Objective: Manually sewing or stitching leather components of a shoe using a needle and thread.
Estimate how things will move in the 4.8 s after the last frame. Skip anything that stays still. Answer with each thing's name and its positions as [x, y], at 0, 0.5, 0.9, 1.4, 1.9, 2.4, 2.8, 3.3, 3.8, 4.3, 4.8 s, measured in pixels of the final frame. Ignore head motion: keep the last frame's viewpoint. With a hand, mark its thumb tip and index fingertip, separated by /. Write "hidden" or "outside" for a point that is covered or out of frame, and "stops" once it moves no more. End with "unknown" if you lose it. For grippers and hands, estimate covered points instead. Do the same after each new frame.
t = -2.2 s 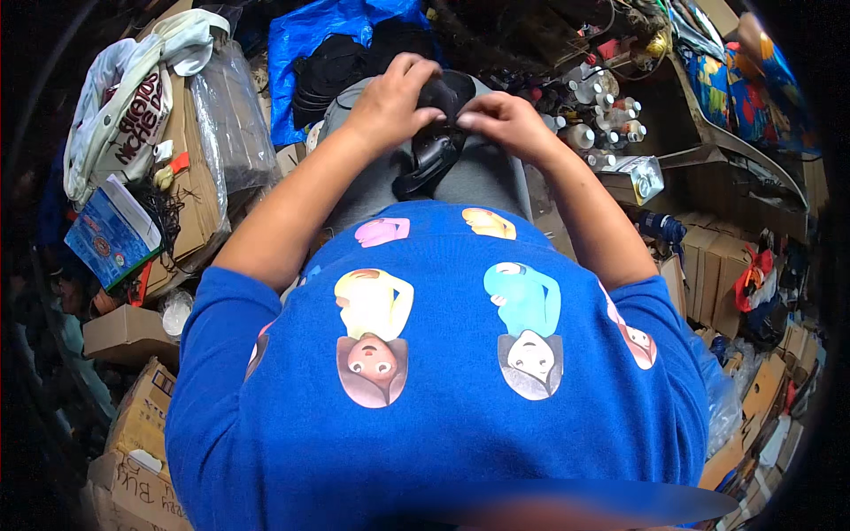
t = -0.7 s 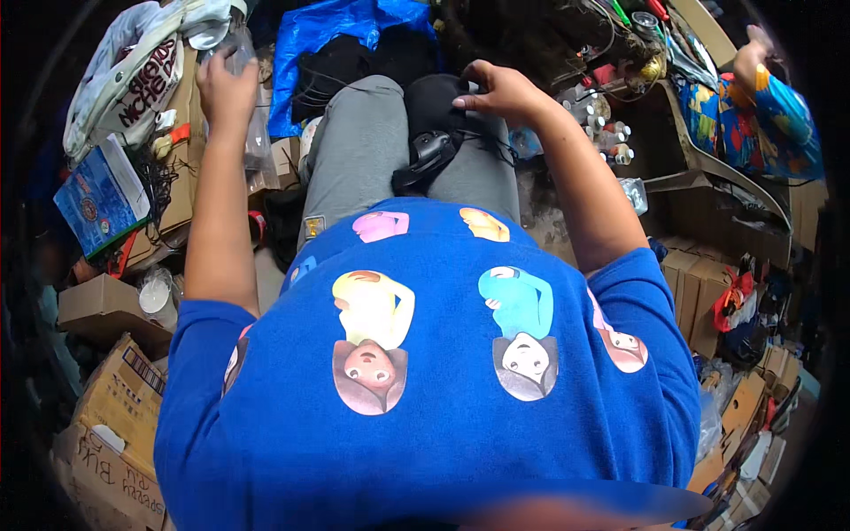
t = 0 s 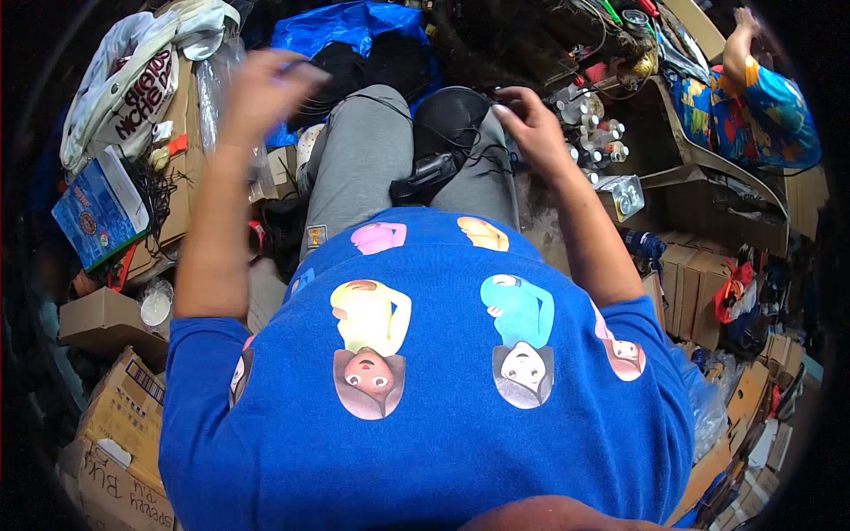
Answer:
black thread: [471, 149] [446, 142] [409, 122] [471, 145] [467, 155] [467, 155] [469, 155] [424, 130] [444, 143] stops
steel sewing needle: hidden hidden hidden [483, 134] [472, 143] [464, 142] [468, 142] [453, 141] stops
steel sewing needle: hidden hidden hidden hidden hidden hidden hidden [426, 102] [438, 135] stops
left hand: [317, 77]/[298, 65] [421, 146]/[427, 128] [347, 72]/[348, 48] [454, 131]/[464, 110] [446, 128]/[464, 121] [439, 135]/[465, 123] [443, 137]/[469, 123] [386, 119]/[422, 104] [413, 137]/[428, 129] [411, 140]/[426, 135] [421, 138]/[434, 132]
right hand: [490, 110]/[496, 99] [462, 155]/[484, 159] [463, 155]/[484, 158] [496, 157]/[507, 159] [492, 151]/[483, 143] [490, 153]/[477, 140] [489, 149]/[474, 140] [478, 155]/[471, 142] [485, 149]/[465, 137] [480, 148]/[462, 138] [476, 150]/[460, 137]

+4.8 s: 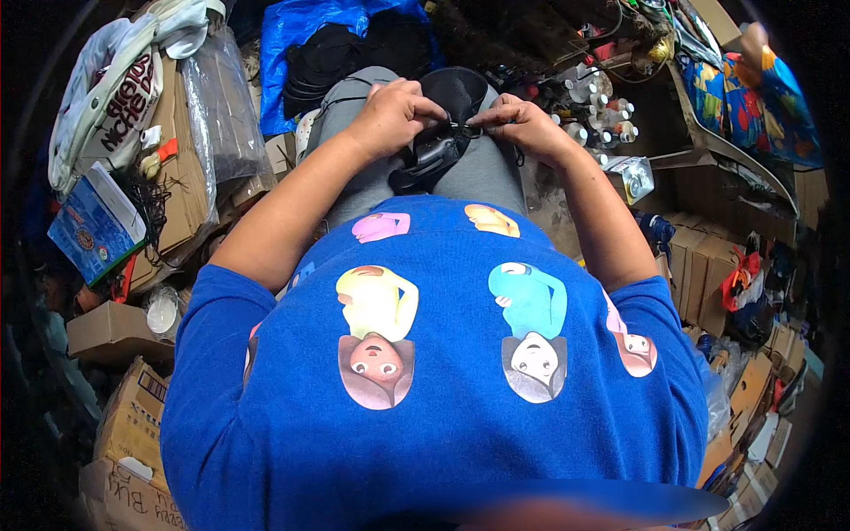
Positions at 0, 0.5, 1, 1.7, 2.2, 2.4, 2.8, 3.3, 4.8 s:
black thread: [457, 130] [456, 129] [463, 130] [478, 128] [433, 118] [446, 119] [403, 110] [472, 131] [473, 128]
steel sewing needle: [462, 125] [448, 125] [441, 123] hidden hidden hidden hidden hidden hidden
steel sewing needle: [450, 121] [468, 128] [481, 124] hidden hidden hidden hidden hidden hidden
left hand: [429, 123]/[443, 117] [438, 131]/[441, 115] [425, 128]/[419, 121] [439, 122]/[440, 117] [295, 121]/[293, 115] [387, 41]/[401, 44] [141, 119]/[144, 103] [356, 106]/[373, 67] [426, 123]/[433, 84]
right hand: [487, 135]/[469, 122] [476, 136]/[470, 119] [490, 129]/[494, 126] [510, 114]/[507, 104] [549, 128]/[548, 125] [537, 50]/[516, 47] [600, 154]/[597, 140] [561, 150]/[554, 133] [484, 107]/[478, 108]

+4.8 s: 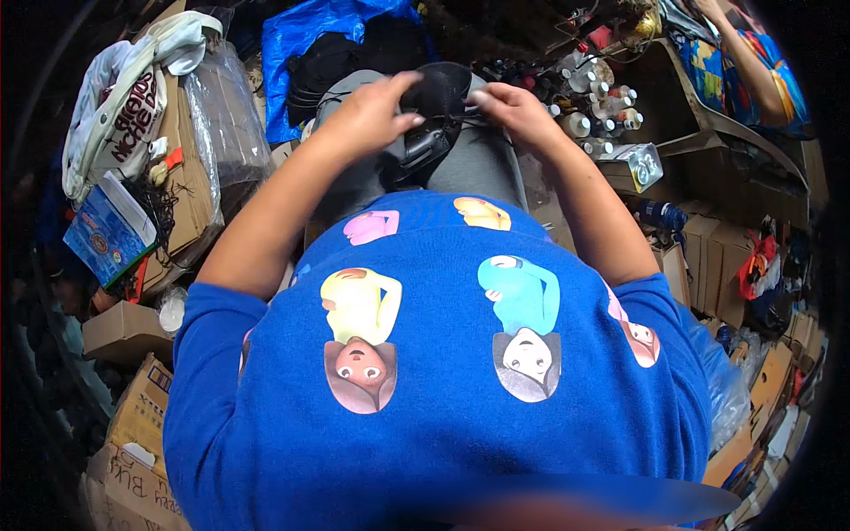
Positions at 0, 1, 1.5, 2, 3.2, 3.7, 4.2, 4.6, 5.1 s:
black thread: [465, 121] [430, 111] [471, 122] [478, 127] [484, 123] [405, 106] [452, 121] [457, 121] [460, 123]
steel sewing needle: hidden hidden hidden hidden hidden hidden [417, 109] [443, 110] [452, 111]
steel sewing needle: hidden hidden hidden [490, 115] [468, 111] [454, 114] [452, 113] [458, 112] [463, 112]
left hand: [416, 120]/[420, 81] [286, 47]/[282, 79] [365, 65]/[364, 52] [459, 107]/[461, 75] [443, 109]/[468, 86] [313, 98]/[304, 100] [390, 114]/[407, 101] [419, 117]/[433, 106] [431, 114]/[444, 107]
right hand: [472, 99]/[468, 101] [551, 88]/[550, 119] [539, 121]/[536, 104] [504, 134]/[514, 139] [485, 120]/[471, 110] [479, 130]/[465, 115] [486, 135]/[462, 117] [489, 115]/[465, 109] [484, 122]/[462, 110]

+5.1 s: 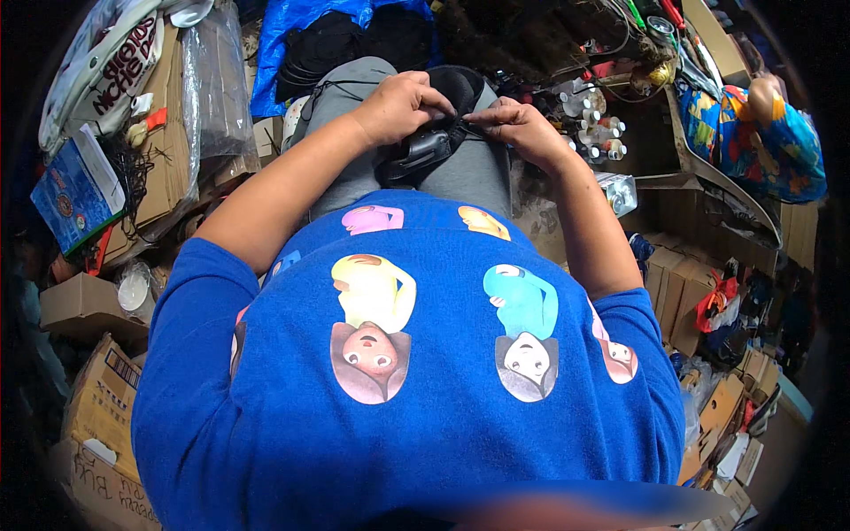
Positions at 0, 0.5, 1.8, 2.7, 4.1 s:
left hand: [435, 117]/[450, 112] [435, 125]/[437, 109] [436, 116]/[439, 109] [441, 135]/[435, 134] [456, 116]/[458, 107]
right hand: [485, 135]/[466, 118] [471, 132]/[467, 113] [518, 104]/[523, 96] [487, 106]/[477, 114] [481, 123]/[477, 113]

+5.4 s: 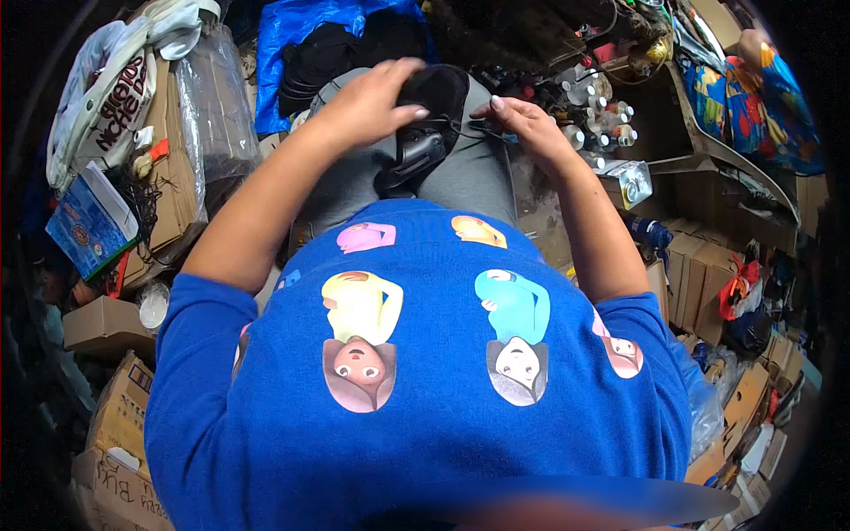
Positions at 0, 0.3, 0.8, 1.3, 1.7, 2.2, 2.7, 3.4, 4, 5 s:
black leather shoe upper: [426, 130] [418, 126] [418, 126] [418, 126] [431, 120] [433, 136] [440, 130] [455, 119] [427, 135] [414, 129]
black thread: [465, 129] [406, 115] [407, 117] [477, 206] [477, 206] [477, 206] [477, 206] [477, 206] [457, 159] [435, 105]
left hand: [419, 108]/[421, 72] [304, 103]/[289, 113] [284, 58]/[282, 87] [429, 176]/[420, 118] [409, 155]/[415, 123] [393, 149]/[394, 145] [409, 164]/[410, 145] [455, 172]/[444, 154] [461, 108]/[461, 83] [453, 107]/[451, 84]
right hand: [486, 110]/[474, 107] [480, 126]/[491, 113] [564, 109]/[558, 136] [495, 101]/[487, 48] [456, 88]/[472, 90] [455, 117]/[471, 112] [452, 108]/[469, 104] [468, 105]/[487, 101] [472, 135]/[472, 135] [493, 138]/[496, 140]

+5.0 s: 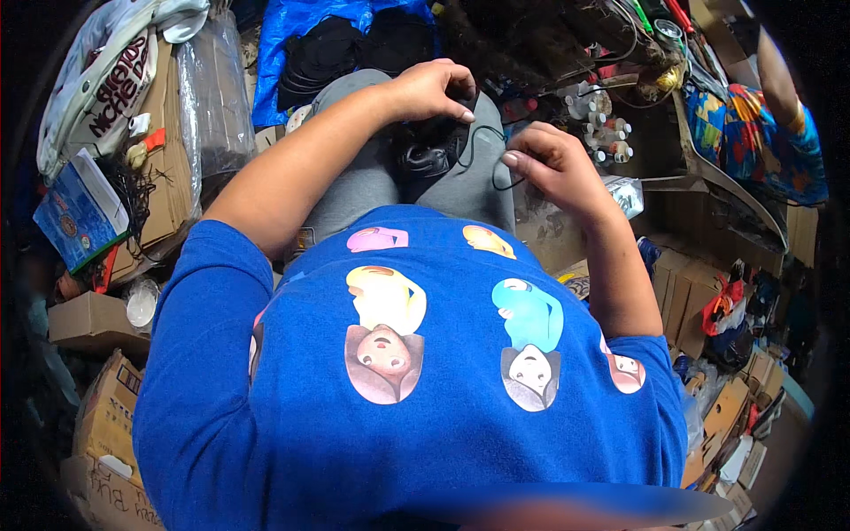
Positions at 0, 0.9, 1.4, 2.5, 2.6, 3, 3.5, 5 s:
black thread: [485, 131] [470, 151] [463, 154] [372, 130] [372, 129] [373, 125] [370, 102] [350, 120]
steel sewing needle: [505, 150] [469, 129] [453, 129] [453, 131] [453, 131] [456, 131] [455, 131] hidden
left hand: [468, 119]/[467, 95] [448, 121]/[471, 111] [438, 129]/[460, 102] [363, 123]/[356, 115] [362, 122]/[355, 114] [365, 124]/[364, 108] [314, 97]/[329, 85] outside
right hand: [511, 157]/[512, 159] [488, 136]/[479, 125] [469, 142]/[468, 129] [473, 152]/[470, 140] [473, 152]/[469, 141] [477, 152]/[473, 140] [476, 154]/[474, 138] [463, 149]/[460, 137]

